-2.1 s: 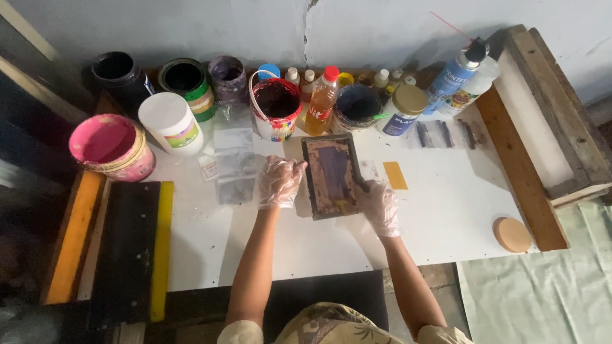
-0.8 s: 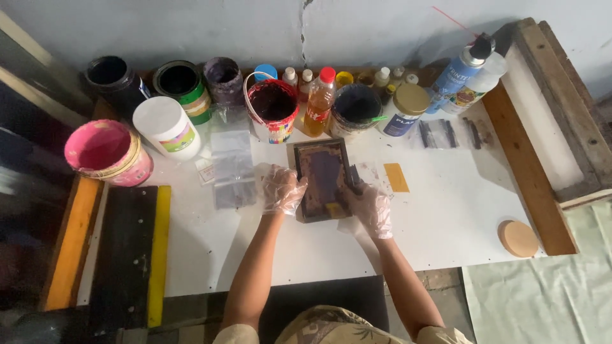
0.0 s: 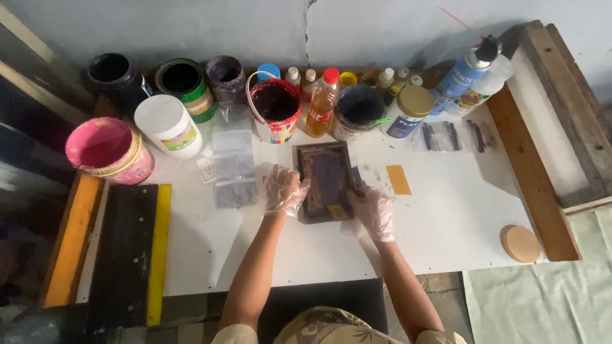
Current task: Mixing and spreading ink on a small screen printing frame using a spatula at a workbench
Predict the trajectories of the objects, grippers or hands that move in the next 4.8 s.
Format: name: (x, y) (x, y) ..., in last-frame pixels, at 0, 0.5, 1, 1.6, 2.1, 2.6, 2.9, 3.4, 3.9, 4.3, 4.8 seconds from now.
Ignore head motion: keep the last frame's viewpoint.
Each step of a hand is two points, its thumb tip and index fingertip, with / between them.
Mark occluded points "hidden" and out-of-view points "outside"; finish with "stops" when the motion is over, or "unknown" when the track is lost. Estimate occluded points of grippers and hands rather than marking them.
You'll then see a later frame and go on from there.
small ink-stained yellow squeegee card: (336, 210) (336, 211) (336, 211) (341, 210) (337, 212) (338, 188) (332, 157) (324, 167) (331, 191) (340, 161) (337, 181)
left hand: (311, 179)/(296, 184) (278, 151)/(273, 157) (291, 182)/(284, 169) (293, 186)/(288, 176) (313, 181)/(300, 156) (308, 183)/(302, 161) stops
right hand: (343, 192)/(352, 194) (356, 189)/(362, 192) (336, 226)/(344, 204) (347, 217)/(355, 205) (341, 222)/(340, 206) (335, 193)/(335, 186) (328, 163)/(327, 153) (323, 174)/(324, 168) (339, 188)/(336, 183) (331, 159)/(342, 158) (335, 189)/(338, 186)

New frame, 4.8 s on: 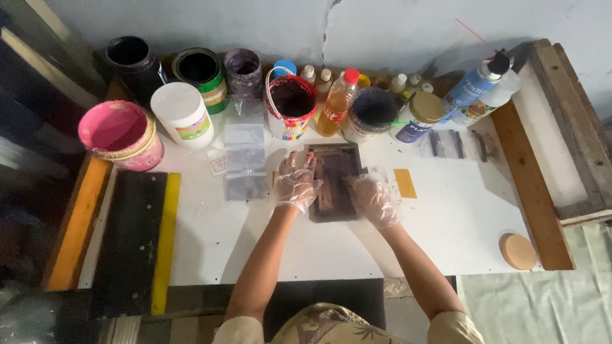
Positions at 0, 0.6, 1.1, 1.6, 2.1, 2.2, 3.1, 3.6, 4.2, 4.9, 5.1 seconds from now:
small ink-stained yellow squeegee card: (348, 181) (345, 161) (336, 176) (342, 199) (346, 155) (342, 158) (342, 196) (348, 168) (336, 170) (340, 202) (342, 204)
right hand: (347, 188)/(349, 186) (337, 163)/(342, 156) (337, 182)/(339, 179) (362, 195)/(352, 195) (344, 154)/(350, 156) (343, 155)/(346, 157) (352, 187)/(355, 180) (338, 164)/(357, 152) (338, 183)/(346, 182) (360, 192)/(359, 191) (366, 200)/(367, 203)

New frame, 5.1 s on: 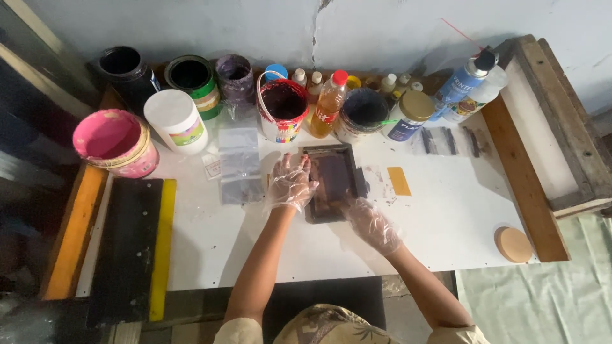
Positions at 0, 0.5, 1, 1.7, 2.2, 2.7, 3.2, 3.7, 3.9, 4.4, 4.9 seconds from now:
small wooden screen printing frame: (329, 183) (330, 183) (334, 183) (332, 184) (331, 182) (333, 183) (333, 183) (334, 182) (336, 181) (342, 180) (368, 190)
small ink-stained yellow squeegee card: (338, 204) (340, 206) (347, 207) (343, 206) (346, 207) (350, 210) (350, 210) (351, 207) (353, 207) (359, 206) (387, 216)
left hand: (315, 183)/(307, 162) (316, 182)/(308, 162) (317, 182)/(309, 160) (314, 183)/(305, 160) (313, 183)/(305, 162) (298, 178)/(289, 157) (299, 185)/(291, 160) (299, 186)/(288, 161) (300, 186)/(289, 161) (299, 186)/(290, 161) (292, 184)/(288, 161)
right hand: (361, 199)/(362, 202) (354, 206)/(362, 206) (376, 188)/(373, 183) (345, 202)/(353, 201) (349, 199)/(353, 204) (360, 190)/(367, 192) (351, 195)/(363, 196) (349, 193)/(360, 196) (354, 193)/(364, 195) (360, 194)/(369, 195) (385, 200)/(390, 202)

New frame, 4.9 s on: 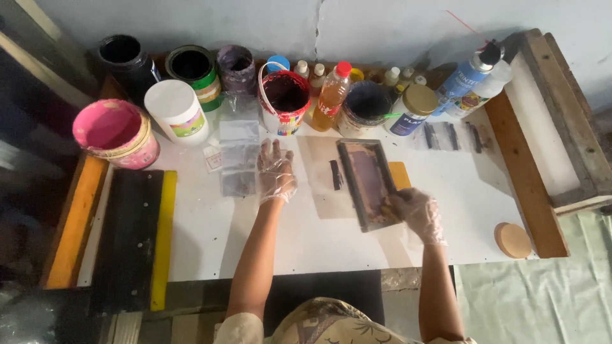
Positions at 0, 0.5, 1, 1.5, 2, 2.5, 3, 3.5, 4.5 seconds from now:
small wooden screen printing frame: (369, 183) (334, 179) (306, 175) stops
small ink-stained yellow squeegee card: (388, 209) (351, 207) (320, 202) (320, 203) (319, 204) (319, 205) (319, 203) (318, 200) (312, 197)
left hand: (293, 176)/(289, 153) (281, 162)/(275, 148) (287, 176)/(271, 180) (289, 178)/(276, 178) (288, 175)/(276, 178) (287, 176)/(276, 177) (284, 177)/(272, 177) (286, 178)/(274, 169) (284, 173)/(277, 176)
right hand: (386, 193)/(391, 196) (355, 193)/(360, 195) (324, 189)/(334, 190) (320, 189)/(334, 190) (319, 186)/(331, 193) (321, 190)/(331, 195) (325, 199)/(338, 188) (315, 205)/(318, 197) (312, 198)/(310, 193)

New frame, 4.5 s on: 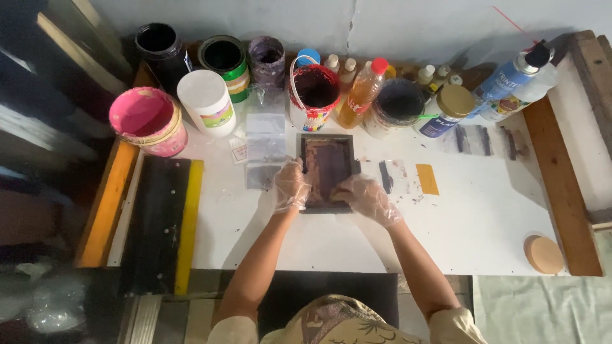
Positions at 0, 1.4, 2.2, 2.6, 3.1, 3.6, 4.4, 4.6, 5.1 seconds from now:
small ink-stained yellow squeegee card: (337, 195) (334, 182) (342, 164) (339, 155) (332, 164) (333, 180) (335, 152) (333, 152) (329, 165)
right hand: (337, 196)/(335, 191) (337, 193)/(334, 188) (340, 167)/(342, 164) (335, 156)/(336, 153) (336, 180)/(335, 174) (341, 195)/(337, 190) (332, 153)/(339, 149) (327, 157)/(338, 147) (328, 175)/(330, 169)

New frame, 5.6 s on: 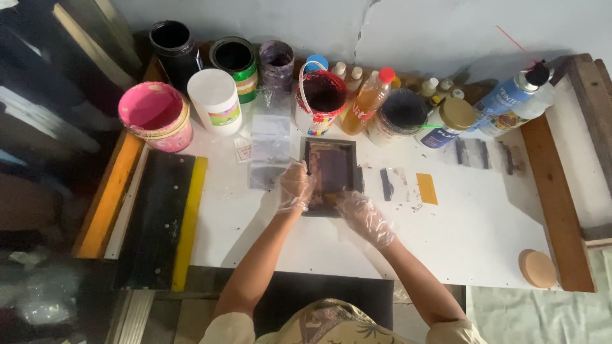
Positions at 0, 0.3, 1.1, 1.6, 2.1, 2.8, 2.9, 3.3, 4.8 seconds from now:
small ink-stained yellow squeegee card: (331, 198) (342, 165) (329, 193) (341, 150) (332, 176) (336, 200) (337, 201) (337, 202) (331, 202)
right hand: (354, 198)/(355, 195) (335, 166)/(343, 162) (330, 195)/(333, 191) (340, 155)/(350, 154) (338, 189)/(335, 185) (350, 198)/(346, 195) (345, 201)/(343, 192) (333, 211)/(344, 204) (406, 190)/(408, 191)

